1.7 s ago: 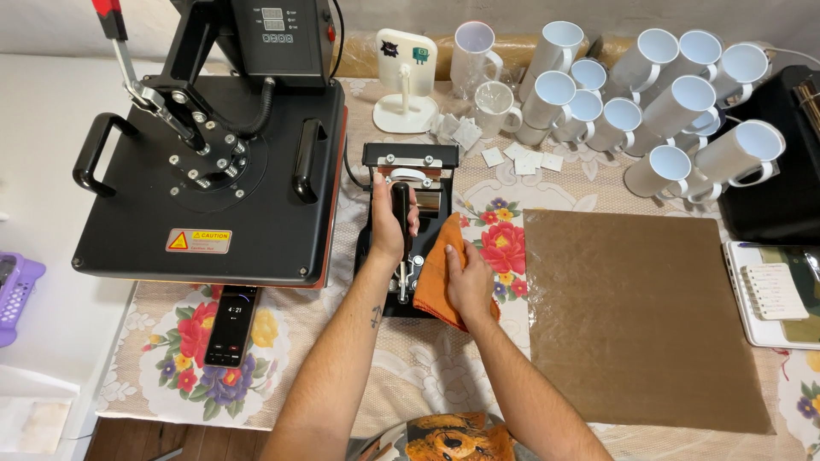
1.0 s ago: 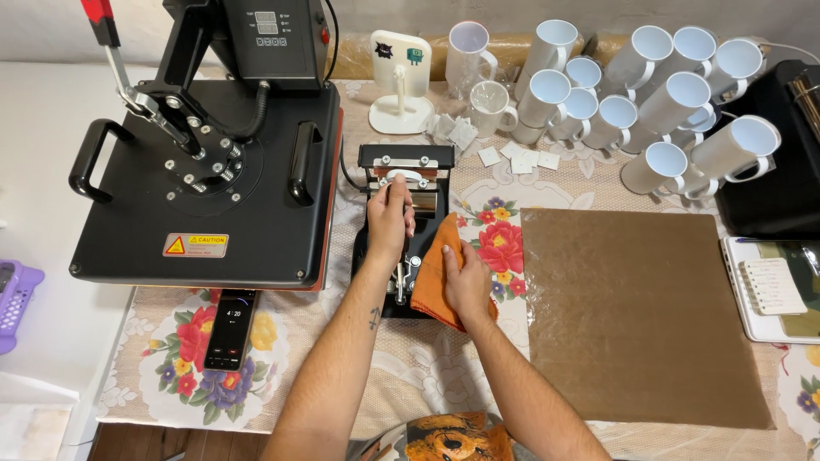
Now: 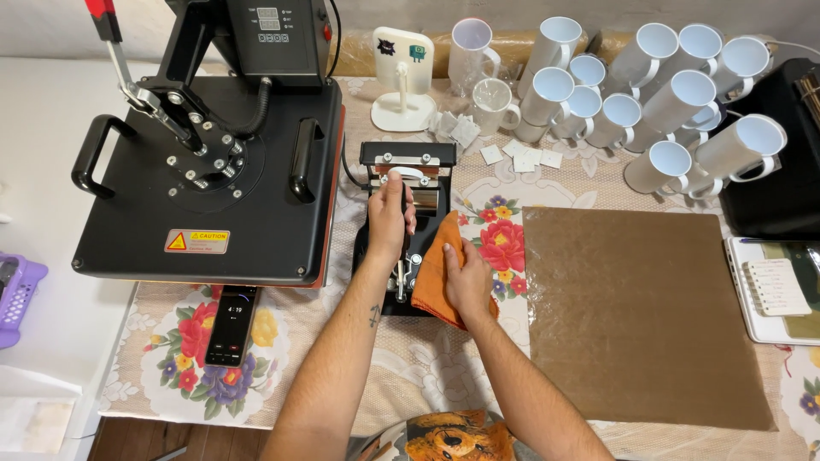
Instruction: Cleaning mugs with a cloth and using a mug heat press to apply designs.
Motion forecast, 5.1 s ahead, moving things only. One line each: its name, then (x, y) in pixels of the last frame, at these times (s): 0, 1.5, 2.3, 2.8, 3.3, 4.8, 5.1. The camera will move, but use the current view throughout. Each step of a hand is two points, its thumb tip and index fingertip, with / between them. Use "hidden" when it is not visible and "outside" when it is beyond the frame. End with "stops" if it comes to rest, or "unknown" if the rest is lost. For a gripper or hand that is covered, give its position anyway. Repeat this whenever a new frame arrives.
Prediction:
orange cloth: (437, 274) (437, 274) (437, 275) (437, 274) (437, 275) (458, 340) (580, 309)
left hand: (383, 174)/(412, 200) (365, 178)/(411, 201) (369, 176)/(412, 201) (366, 177)/(411, 201) (364, 178)/(412, 201) (394, 172)/(415, 200) (391, 167)/(413, 194)
right hand: (447, 244)/(458, 241) (447, 244)/(458, 242) (447, 244)/(458, 242) (447, 245)/(458, 242) (448, 245)/(458, 242) (454, 308)/(464, 306) (525, 279)/(509, 284)

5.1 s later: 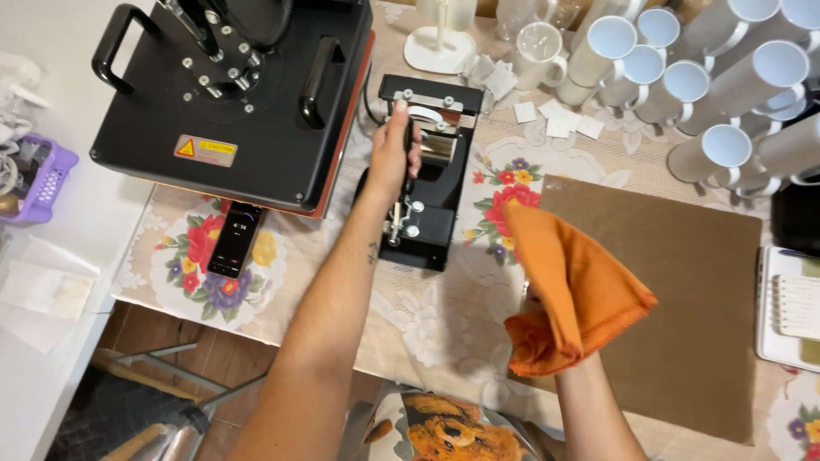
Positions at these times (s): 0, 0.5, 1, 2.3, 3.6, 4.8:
orange cloth: (573, 288) (600, 302) (546, 224) (434, 120) (603, 277) (717, 255)
black mug press lever: (407, 142) (409, 142) (406, 146) (390, 294) (384, 290) (376, 290)
white mug: (428, 118) (428, 118) (428, 118) hidden (598, 228) (768, 234)
left hand: (398, 101)/(419, 136) (400, 99)/(421, 135) (397, 110)/(416, 144) (389, 325)/(393, 328) (403, 327)/(403, 325) (404, 330)/(400, 326)
right hand: (521, 247)/(506, 251) (583, 182)/(569, 186) (511, 84)/(503, 92) (445, 138)/(447, 131) (613, 264)/(619, 264) (722, 254)/(743, 264)

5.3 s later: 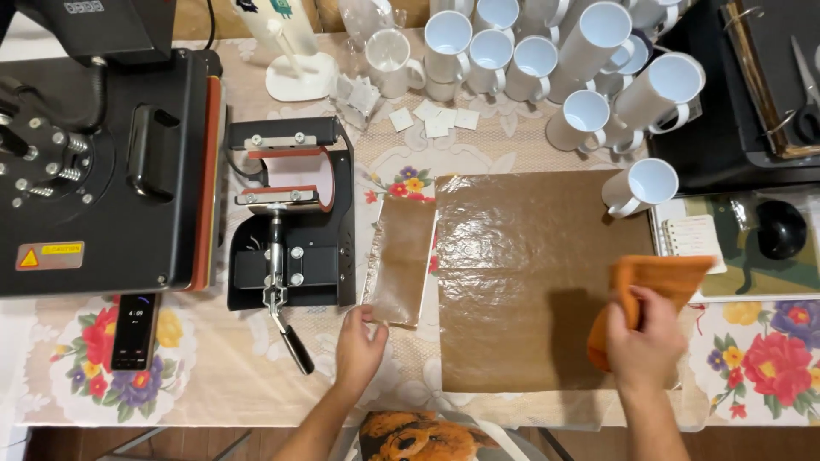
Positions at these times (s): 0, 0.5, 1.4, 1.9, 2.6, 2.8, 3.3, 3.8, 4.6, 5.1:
orange cloth: (641, 295) (592, 311) stops
white mug: (578, 120) (578, 120) (551, 187) (572, 236) (487, 313) (452, 308) (445, 319) (482, 307) (490, 292) (488, 290)
brown and white wrap sheet: (401, 260) (398, 258) (399, 263) (430, 292) (452, 273) (476, 274) (459, 276) (467, 269) (461, 274) (475, 268)
left hand: (383, 326)/(375, 312) (373, 322)/(380, 320) (394, 316)/(389, 316) (391, 338)/(387, 343) (486, 329)/(460, 268) (443, 299)/(449, 275) (419, 303)/(464, 296) (462, 303)/(476, 283) (432, 272)/(409, 260) (465, 298)/(467, 288)
right hand: (619, 302)/(632, 287) (567, 165)/(596, 153) (593, 193)/(585, 196) (631, 257)/(622, 260) (534, 302)/(515, 312) (494, 300)/(481, 292) (446, 381)/(473, 334) (497, 362)/(512, 334) (503, 299)/(505, 312) (491, 298)/(496, 309)

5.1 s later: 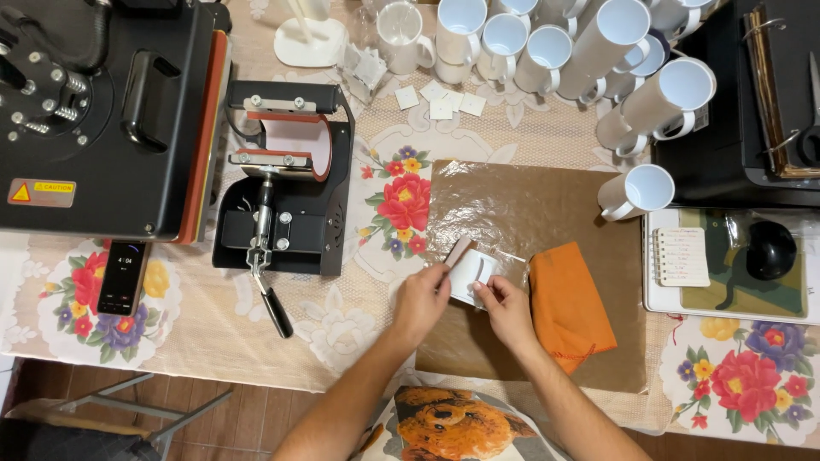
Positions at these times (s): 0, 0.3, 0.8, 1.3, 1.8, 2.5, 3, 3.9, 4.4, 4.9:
white mug: (470, 275) (471, 272) (471, 258) (468, 252) (467, 251) (462, 251) (460, 243) (458, 249) (451, 256) (455, 304)
brown and white wrap sheet: (461, 254) (462, 254) (465, 245) (463, 240) (488, 259) (488, 257) (453, 237) (451, 249) (446, 256) (453, 252)
left hand: (447, 281)/(451, 272) (453, 286)/(464, 264) (459, 282)/(474, 264) (470, 275)/(470, 264) (468, 275)/(458, 272) (456, 268)/(446, 266) (460, 269)/(453, 265) (447, 267)/(427, 221) (461, 282)/(428, 233) (466, 357)/(459, 251)
right hand: (473, 284)/(477, 296) (469, 281)/(475, 292) (471, 269)/(474, 278) (481, 265)/(477, 257) (513, 278)/(536, 263) (498, 278)/(508, 270) (466, 280)/(467, 263) (459, 261)/(474, 267) (465, 271)/(481, 269) (504, 329)/(517, 306)

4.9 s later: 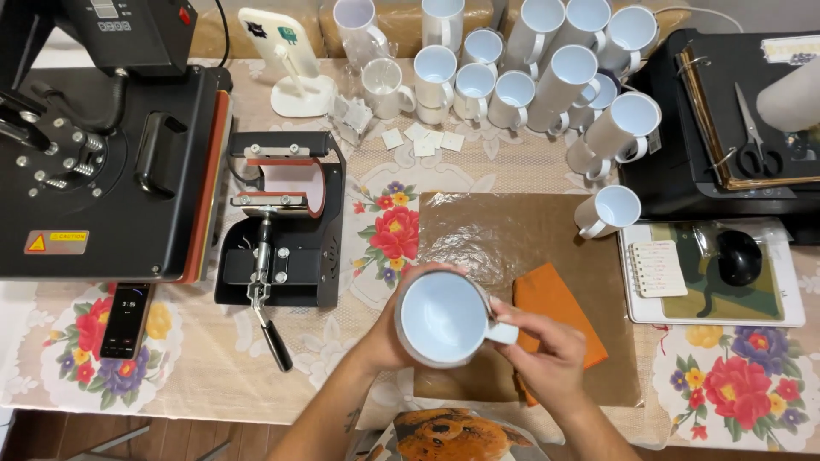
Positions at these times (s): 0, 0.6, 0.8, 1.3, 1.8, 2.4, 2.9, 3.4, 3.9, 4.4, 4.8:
black mug press lever: (277, 346) (277, 346) (277, 346) (277, 346) (277, 346) (277, 346) (277, 346) (277, 346) (282, 332) (292, 330) (294, 330)
white mug: (443, 318) (451, 361) (449, 323) (455, 293) (456, 302) (470, 290) (480, 266) (368, 210) (340, 197) (332, 188) (320, 180)
brown and white wrap sheet: (438, 270) (466, 314) (447, 271) (459, 312) (472, 284) (468, 298) (482, 259) (372, 223) (332, 198) (325, 187) (310, 180)
left hand: (455, 366)/(443, 268) (461, 390)/(442, 306) (470, 381)/(429, 274) (479, 334)/(466, 271) (466, 346)/(444, 255) (459, 350)/(435, 253) (431, 298)/(430, 264) (316, 355)/(308, 336) (263, 378)/(289, 352) (264, 367)/(298, 348) (277, 359)/(300, 349)
right hand: (491, 340)/(501, 317) (504, 381)/(517, 370) (498, 360)/(512, 338) (487, 326)/(503, 311) (497, 326)/(498, 327) (501, 313)/(514, 306) (501, 288)/(492, 282) (393, 221)/(400, 204) (361, 204)/(373, 203) (350, 202)/(358, 202) (341, 195)/(348, 188)

